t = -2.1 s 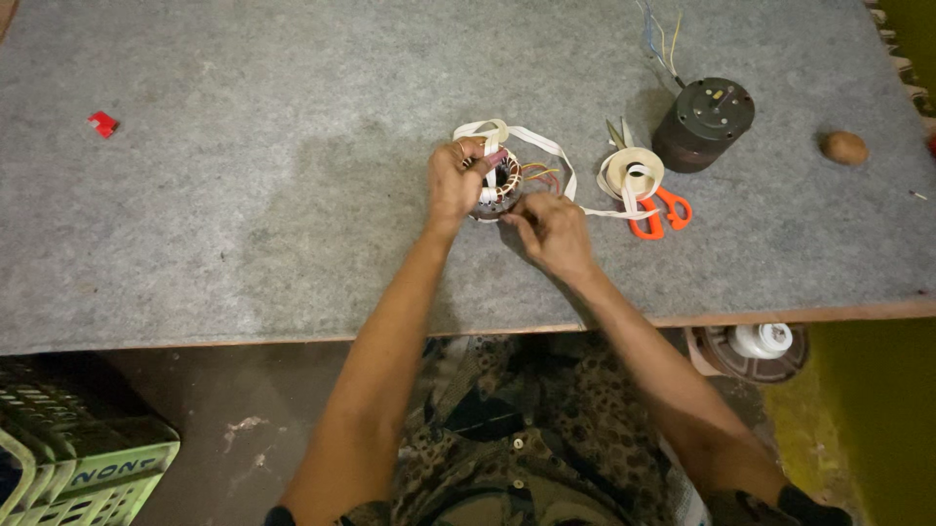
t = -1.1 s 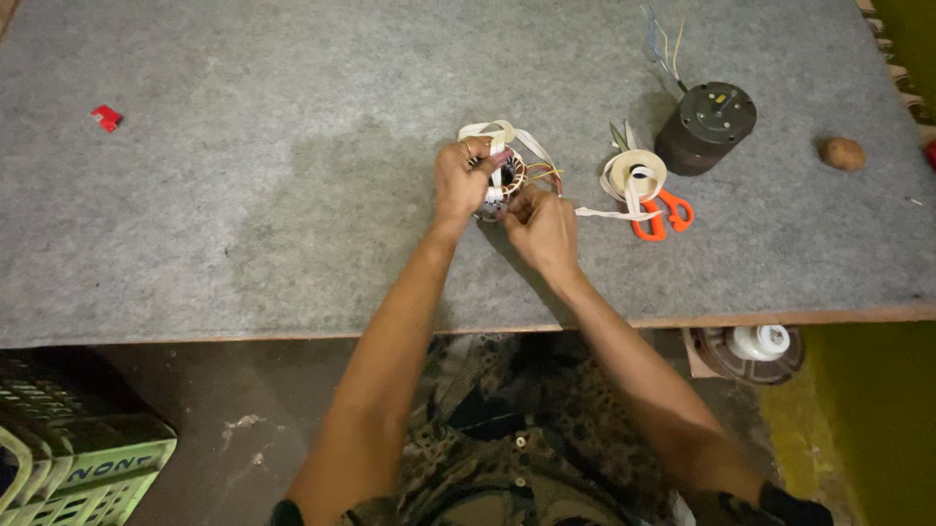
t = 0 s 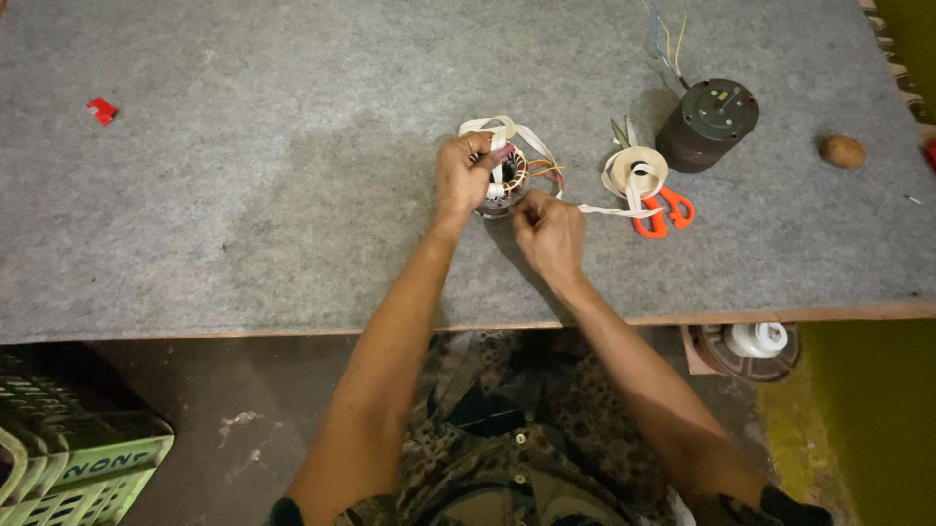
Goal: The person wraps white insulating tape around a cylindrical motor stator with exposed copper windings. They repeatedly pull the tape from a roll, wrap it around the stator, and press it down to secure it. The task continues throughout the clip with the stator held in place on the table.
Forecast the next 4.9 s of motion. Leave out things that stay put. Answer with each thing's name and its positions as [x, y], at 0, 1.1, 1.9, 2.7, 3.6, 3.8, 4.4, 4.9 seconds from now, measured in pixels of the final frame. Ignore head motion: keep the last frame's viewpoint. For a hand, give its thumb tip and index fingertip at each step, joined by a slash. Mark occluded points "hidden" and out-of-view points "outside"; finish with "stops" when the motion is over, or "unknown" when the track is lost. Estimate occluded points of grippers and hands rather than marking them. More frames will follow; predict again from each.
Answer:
strip of white insulating tape: [516, 130] [515, 130] [496, 130] [493, 131] [483, 128] stops
left hand: [506, 150]/[496, 154] [503, 149]/[494, 154] [483, 150]/[484, 144] stops
right hand: [519, 210]/[520, 211] [509, 201]/[525, 193] [514, 181]/[508, 184] [502, 177]/[500, 178] [493, 160]/[504, 159] [496, 161]/[502, 154] [502, 172]/[503, 160] [504, 160]/[500, 147]

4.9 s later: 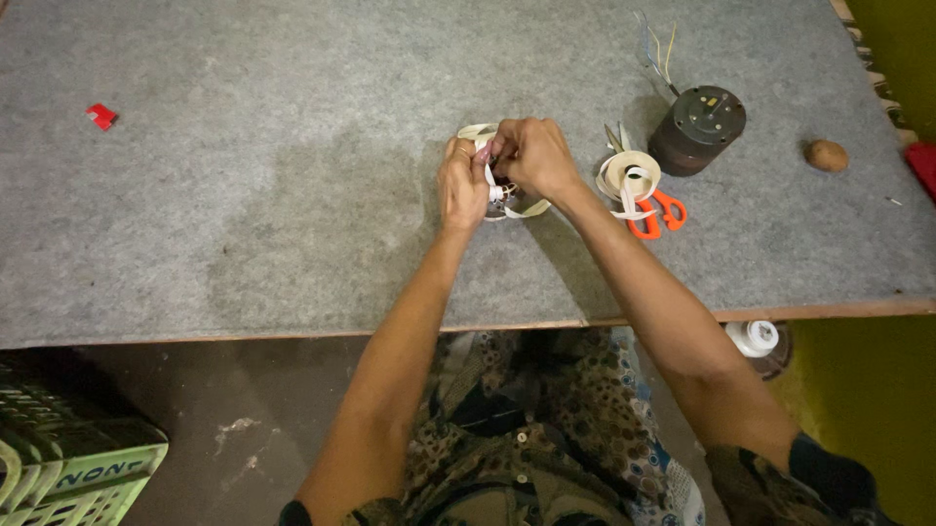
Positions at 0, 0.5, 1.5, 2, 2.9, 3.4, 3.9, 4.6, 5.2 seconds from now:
strip of white insulating tape: [484, 136] [484, 137] [540, 138] [569, 160] [543, 175] [517, 170] [528, 173] [539, 172] [529, 166]
right hand: [503, 164]/[499, 152] [502, 165]/[503, 155] [636, 10]/[659, 16] [887, 34]/[884, 4] [529, 161]/[519, 160] [528, 169]/[522, 163] [540, 155]/[543, 163] [552, 166]/[563, 157] [542, 153]/[550, 146]

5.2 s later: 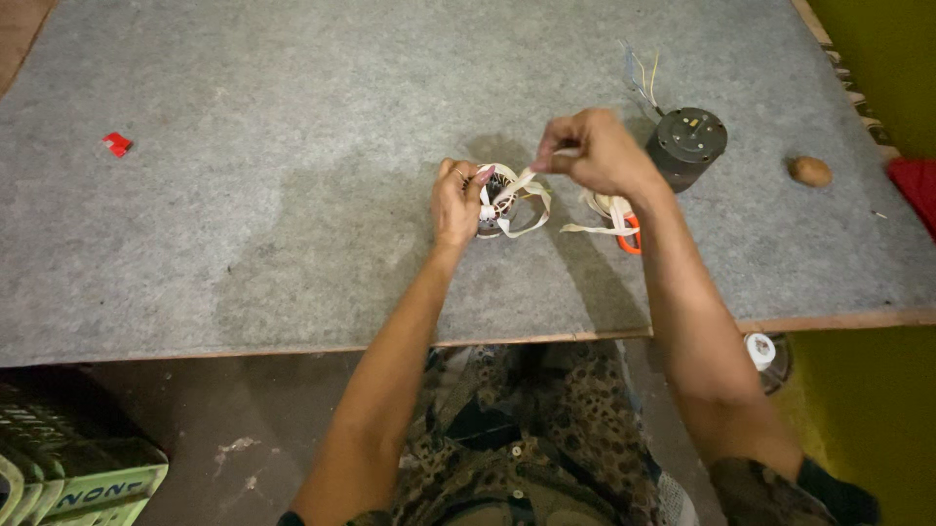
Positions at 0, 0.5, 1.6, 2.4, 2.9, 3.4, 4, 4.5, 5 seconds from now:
strip of white insulating tape: [525, 181] [524, 183] [509, 233] [511, 187] [581, 96] [622, 84] [511, 199] [503, 178] [502, 151]
left hand: [485, 172]/[479, 175] [485, 172]/[480, 174] [480, 173]/[479, 170] [483, 179]/[479, 177] [478, 182]/[480, 174] [490, 196]/[489, 188] [498, 214]/[495, 211] [496, 219]/[499, 214] [496, 238]/[501, 223]
right hand: [536, 169]/[544, 162] [510, 170]/[508, 167] [534, 226]/[531, 224] [524, 137]/[536, 148] [662, 6]/[674, 7] outside [509, 192]/[519, 181] [508, 166]/[518, 161] [514, 128]/[516, 124]

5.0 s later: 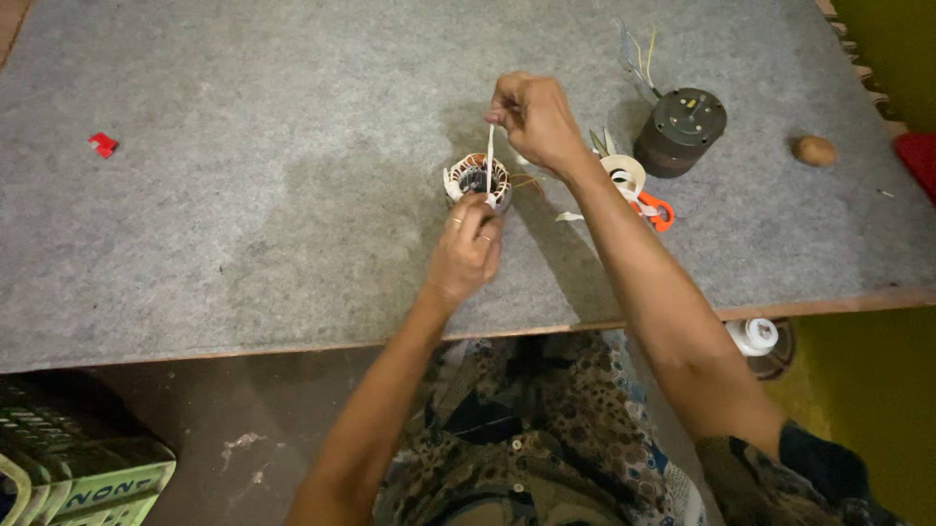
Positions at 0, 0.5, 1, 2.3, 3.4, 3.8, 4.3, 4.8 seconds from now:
strip of white insulating tape: [491, 140] [482, 135] [473, 152] [488, 154] stops
left hand: [489, 230]/[493, 214] [493, 157]/[496, 147] [465, 143]/[455, 141] [490, 179]/[479, 131] [471, 140]/[465, 116] [475, 137]/[469, 117] [478, 141]/[471, 119] [499, 190]/[458, 126]
right hand: [503, 116]/[504, 112] [484, 111]/[482, 105] [474, 183]/[489, 169] [489, 159]/[494, 163] [477, 175]/[485, 160] [477, 178]/[490, 174] [476, 180]/[491, 169] [481, 163]/[497, 171]

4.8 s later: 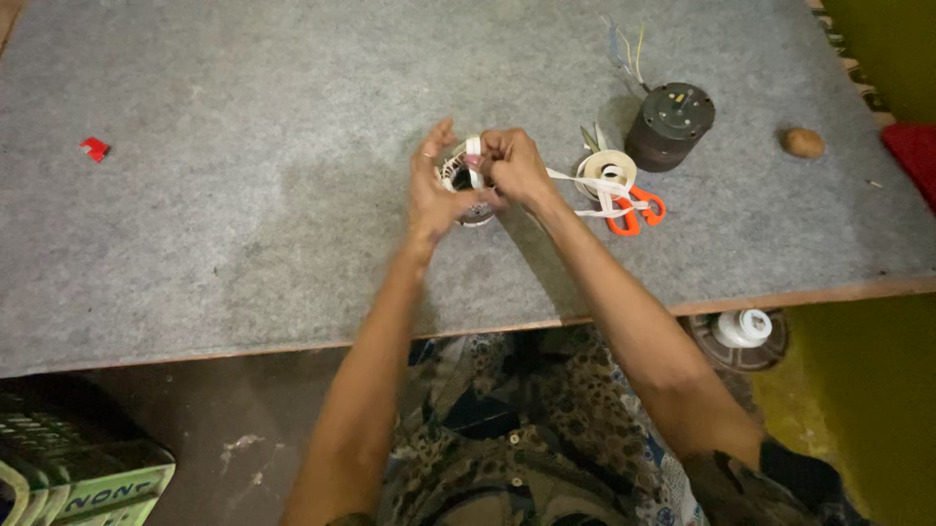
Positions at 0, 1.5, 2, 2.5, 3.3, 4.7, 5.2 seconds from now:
left hand: [491, 190]/[449, 126] [488, 217]/[467, 150] [476, 230]/[463, 148] [474, 208]/[473, 183] [488, 217]/[469, 179] [476, 197]/[473, 190] [484, 166]/[473, 162]
right hand: [472, 163]/[488, 170] [475, 136]/[490, 156] [471, 136]/[486, 155] [472, 135]/[488, 154] [473, 137]/[487, 153] stops

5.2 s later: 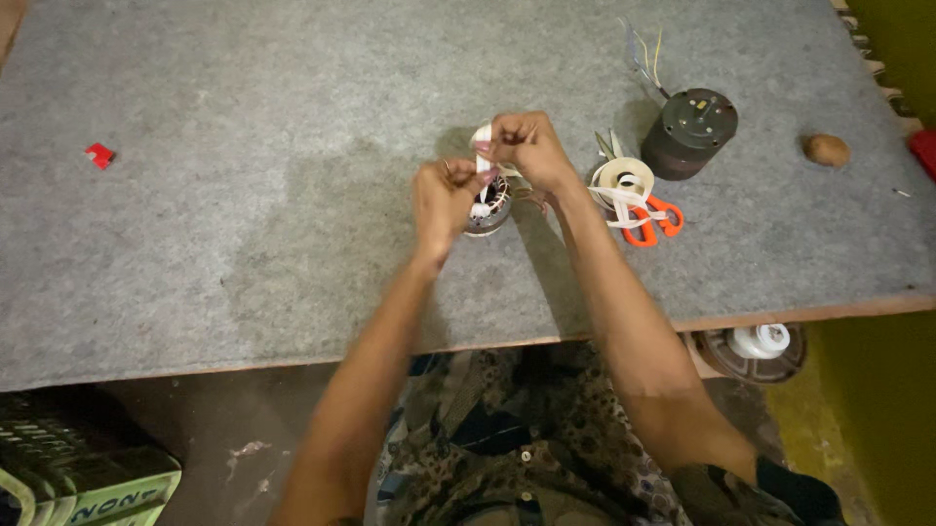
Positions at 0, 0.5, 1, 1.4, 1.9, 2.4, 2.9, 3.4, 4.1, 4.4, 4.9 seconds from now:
strip of white insulating tape: [484, 150] [511, 168] [514, 167] [514, 171] [519, 170] [533, 179] [518, 175] [514, 171] [513, 173] [513, 172] [507, 169]
left hand: [490, 175]/[479, 170] [488, 160]/[476, 163] [484, 156]/[476, 158] stops
right hand: [482, 151]/[493, 154] [555, 139]/[550, 135] [573, 227]/[574, 210] [564, 232]/[562, 221] [591, 207]/[591, 188] [622, 197]/[630, 190] [555, 190]/[560, 188] [546, 240]/[536, 232] [549, 229]/[543, 221] [551, 220]/[543, 213] [551, 210]/[537, 203]

